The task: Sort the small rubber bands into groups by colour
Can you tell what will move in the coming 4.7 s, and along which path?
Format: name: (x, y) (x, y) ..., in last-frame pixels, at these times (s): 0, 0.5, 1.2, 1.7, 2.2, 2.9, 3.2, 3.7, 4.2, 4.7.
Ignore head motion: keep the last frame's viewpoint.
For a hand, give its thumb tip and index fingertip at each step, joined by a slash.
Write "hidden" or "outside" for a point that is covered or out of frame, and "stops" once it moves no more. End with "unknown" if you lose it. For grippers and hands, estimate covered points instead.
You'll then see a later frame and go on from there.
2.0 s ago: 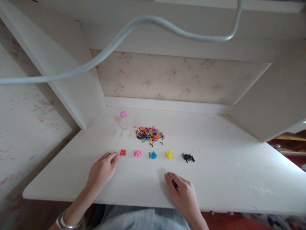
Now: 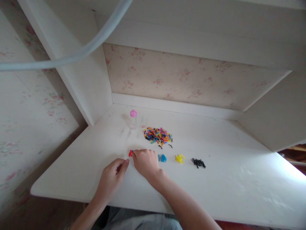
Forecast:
blue rubber band: hidden hidden hidden hidden hidden (131, 155) (131, 154) (132, 154) (160, 159) (164, 156)
left hand: (128, 162)/(127, 168) (128, 162)/(127, 170) (129, 163)/(128, 169) (130, 163)/(128, 170) (129, 163)/(128, 170) (129, 158)/(129, 154) (130, 156)/(130, 155) (130, 157)/(131, 155) (129, 154)/(130, 153) (129, 150)/(130, 152)
right hand: (135, 154)/(136, 157) (138, 152)/(138, 154) (136, 150)/(136, 153) (137, 151)/(133, 149) (135, 152)/(134, 153) (136, 152)/(133, 153) (135, 154)/(132, 154) (136, 156)/(134, 156) (163, 162)/(160, 164) (166, 158)/(165, 159)

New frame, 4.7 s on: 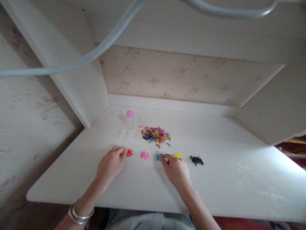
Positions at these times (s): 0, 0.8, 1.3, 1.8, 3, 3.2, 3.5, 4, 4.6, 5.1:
black rubber band: (158, 146) (158, 146) (158, 146) (159, 146) (192, 158) hidden hidden hidden hidden hidden
left hand: (126, 151)/(127, 153) (132, 152)/(126, 154) (133, 154)/(126, 155) (122, 163)/(120, 164) (130, 154)/(130, 154) (133, 152)/(132, 153) (133, 150)/(132, 152) (145, 142)/(146, 142) (145, 138)/(144, 139) (142, 137)/(144, 136)
right hand: (163, 157)/(162, 159) (169, 174)/(165, 177) (170, 165)/(167, 168) (161, 147)/(162, 148) (196, 161)/(192, 159) (187, 160)/(183, 153) (186, 159)/(183, 162) (186, 160)/(181, 156) (187, 161)/(182, 160) (186, 165)/(181, 164)

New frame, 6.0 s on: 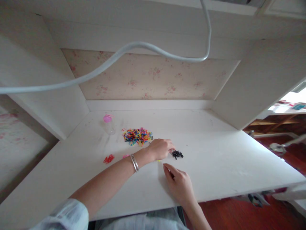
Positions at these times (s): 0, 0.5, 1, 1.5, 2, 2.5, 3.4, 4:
black rubber band: (150, 144) (150, 144) (150, 144) (151, 142) (173, 152) hidden hidden hidden
blue rubber band: hidden hidden hidden hidden hidden hidden (129, 139) (132, 146)
left hand: (172, 151)/(175, 152) (158, 145)/(161, 146) (102, 173)/(101, 170) (101, 172)/(101, 168) (102, 172)/(103, 167) (119, 159)/(121, 159) (129, 140)/(129, 141) (132, 147)/(130, 149)
right hand: (167, 168)/(162, 167) (167, 168)/(162, 167) (155, 147)/(155, 147) (154, 142)/(154, 144) (175, 151)/(173, 154) (169, 161)/(168, 163) (167, 166)/(166, 166) (167, 166)/(166, 166)

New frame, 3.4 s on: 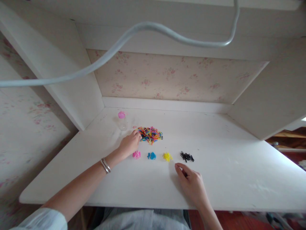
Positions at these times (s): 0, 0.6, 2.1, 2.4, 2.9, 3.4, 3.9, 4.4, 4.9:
blue rubber band: (140, 136) (143, 143) (150, 155) hidden hidden hidden hidden hidden hidden
left hand: (140, 138)/(140, 139) (143, 144)/(141, 145) (146, 157)/(147, 160) (145, 157)/(147, 161) (126, 164)/(129, 166) (122, 167)/(125, 170) (123, 169)/(126, 172) stops
right hand: (177, 167)/(175, 167) (177, 167)/(175, 167) (160, 166)/(157, 159) (160, 166)/(156, 158) (161, 146)/(161, 146) (156, 141)/(157, 140) (157, 143)/(156, 142) (158, 142)/(157, 141) (159, 148)/(159, 151)

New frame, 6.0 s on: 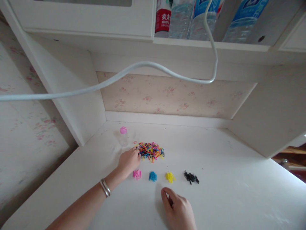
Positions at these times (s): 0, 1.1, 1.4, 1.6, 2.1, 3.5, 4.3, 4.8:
blue rubber band: (140, 155) (142, 158) (147, 170) (149, 175) hidden hidden hidden hidden
left hand: (139, 155)/(139, 155) (141, 158)/(141, 160) (145, 170)/(143, 175) (145, 172)/(143, 176) (145, 170)/(144, 175) (119, 199)/(112, 212) (121, 201)/(116, 211) (120, 201)/(116, 211)
right hand: (163, 191)/(160, 194) (163, 192)/(160, 196) (163, 193)/(160, 196) (163, 193)/(160, 196) (163, 194)/(160, 197) (169, 151)/(167, 152) (164, 149)/(163, 150) (167, 144)/(167, 147)

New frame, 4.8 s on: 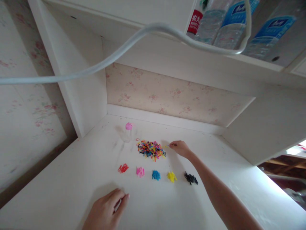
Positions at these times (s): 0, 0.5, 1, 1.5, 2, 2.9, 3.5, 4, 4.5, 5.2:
blue rubber band: (169, 146) (159, 173) (158, 173) hidden hidden hidden hidden hidden hidden hidden
yellow rubber band: hidden hidden hidden hidden hidden hidden hidden (155, 156) (175, 174) hidden
left hand: (127, 197)/(122, 207) (127, 198)/(122, 209) (127, 198)/(123, 207) (128, 198)/(124, 207) (129, 199)/(126, 206) (153, 164)/(152, 166) (154, 158)/(153, 160) (155, 156)/(154, 157) (177, 173)/(175, 175) (142, 180)/(135, 189)
right hand: (171, 145)/(169, 147) (162, 172)/(160, 178) (164, 172)/(157, 173) (169, 176)/(164, 176) (163, 185)/(162, 174) (166, 195)/(161, 191) (168, 196)/(162, 190) (167, 196)/(161, 193) (167, 196)/(161, 194) (167, 195)/(163, 199)

